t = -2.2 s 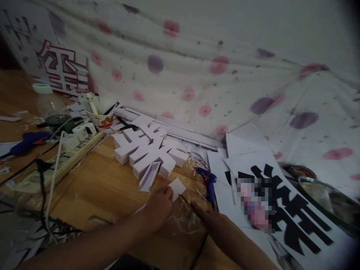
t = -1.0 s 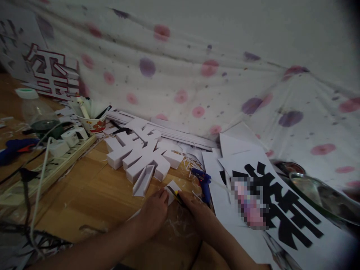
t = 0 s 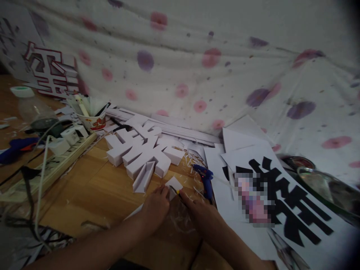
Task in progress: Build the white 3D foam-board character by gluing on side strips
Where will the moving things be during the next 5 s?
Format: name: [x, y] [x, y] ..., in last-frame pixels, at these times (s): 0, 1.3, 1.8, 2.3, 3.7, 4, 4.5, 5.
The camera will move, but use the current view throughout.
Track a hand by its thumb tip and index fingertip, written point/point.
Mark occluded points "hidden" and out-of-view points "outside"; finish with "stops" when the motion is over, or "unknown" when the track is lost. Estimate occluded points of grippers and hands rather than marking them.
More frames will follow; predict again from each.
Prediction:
yellow and black utility knife: [181, 195] [193, 204] [193, 204] [193, 204] [193, 204] [193, 204] [193, 204] [187, 191]
long white foam-board strip: [136, 212] [131, 205] [131, 206] hidden [139, 205] stops
small white foam-board piece: hidden [187, 184] [186, 185] [187, 188] [138, 187] [139, 188] [143, 185] [174, 185]
left hand: [164, 200]/[169, 195] [168, 199]/[176, 193] unknown
right hand: [196, 210]/[180, 191] [196, 182]/[189, 185] [189, 183]/[187, 186] [192, 183]/[192, 190] [142, 190]/[139, 187] [143, 191]/[139, 183] [145, 187]/[146, 186] [186, 197]/[188, 185]

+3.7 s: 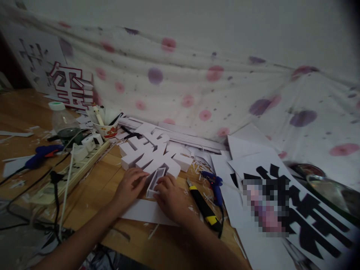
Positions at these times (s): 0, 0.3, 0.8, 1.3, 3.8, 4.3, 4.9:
yellow and black utility knife: [203, 205] [203, 205] [203, 205] [199, 197] [198, 206] [199, 205] [202, 202]
small white foam-board piece: [152, 192] [153, 193] [158, 190] [188, 191] [188, 192] [189, 193] [191, 195]
left hand: [145, 177]/[149, 175] [144, 179]/[150, 176] [155, 191]/[161, 184] [189, 178]/[187, 184] [192, 197]/[185, 182] unknown
right hand: [157, 195]/[153, 192] [157, 196]/[153, 188] [160, 192]/[161, 190] [198, 204]/[199, 191] [197, 208]/[189, 199] [196, 208]/[191, 197] [199, 204]/[197, 198]

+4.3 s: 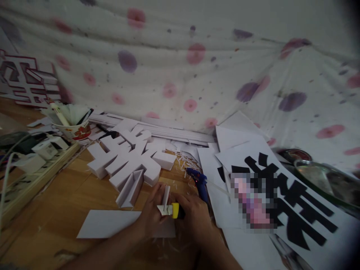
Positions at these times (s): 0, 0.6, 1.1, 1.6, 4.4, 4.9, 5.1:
yellow and black utility knife: [178, 211] [182, 207] [182, 204] [183, 203] [173, 216] stops
right hand: [176, 213]/[172, 201] [180, 208]/[178, 202] [182, 207]/[179, 201] [183, 205]/[179, 201] [171, 217]/[166, 208] [170, 217]/[166, 208] [176, 214]/[170, 207]

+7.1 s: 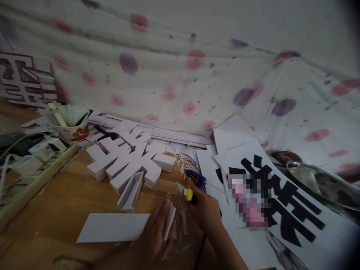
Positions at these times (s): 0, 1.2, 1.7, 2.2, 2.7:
yellow and black utility knife: [192, 197] [191, 199] [192, 202] [176, 223] [177, 219]
small white foam-board piece: [169, 221] [163, 206] [168, 209] hidden hidden
left hand: [169, 200]/[169, 212] [164, 191]/[164, 196] [168, 191]/[174, 191] unknown
right hand: [189, 201]/[185, 194] [189, 202]/[185, 195] [186, 201]/[184, 196] [178, 226]/[167, 217] [179, 221]/[173, 216]

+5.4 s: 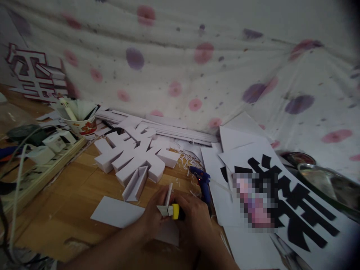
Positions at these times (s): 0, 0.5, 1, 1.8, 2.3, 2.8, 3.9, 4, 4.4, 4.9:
yellow and black utility knife: [178, 212] [181, 213] [180, 213] [190, 197] [185, 192] hidden [189, 211] [189, 211] [189, 211] [184, 196]
small white foam-board piece: [169, 197] [170, 198] [170, 202] [170, 210] [172, 190] [170, 196] [135, 177] [135, 178] [139, 183] [166, 194]
left hand: [176, 209]/[175, 195] [175, 198]/[171, 202] unknown
right hand: [178, 213]/[170, 206] [180, 212]/[174, 206] [180, 212]/[173, 206] [187, 200]/[184, 194] [182, 195]/[186, 182] [177, 196]/[174, 186] [131, 196]/[124, 198] [131, 197]/[124, 200] [142, 183]/[140, 183] [185, 201]/[185, 188]

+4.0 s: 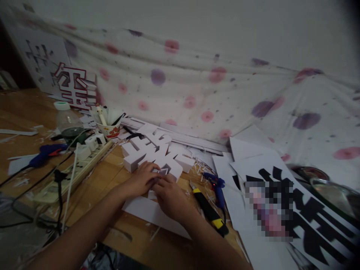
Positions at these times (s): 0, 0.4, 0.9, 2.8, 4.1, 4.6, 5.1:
yellow and black utility knife: [209, 210] [209, 210] [201, 198] [197, 213] [204, 207] [201, 212] [201, 212]
small white foam-board piece: [159, 176] [167, 180] [189, 191] [190, 195] stops
left hand: [156, 179]/[162, 179] [165, 172]/[168, 174] [192, 176]/[190, 189] [193, 182]/[192, 192] [193, 183]/[193, 196] [195, 186]/[194, 197] [194, 187]/[196, 195]
right hand: [157, 193]/[151, 194] [169, 180]/[167, 180] [201, 203]/[201, 191] [193, 216]/[189, 206] [199, 209]/[195, 200] [197, 213]/[192, 205] [196, 215]/[191, 205]

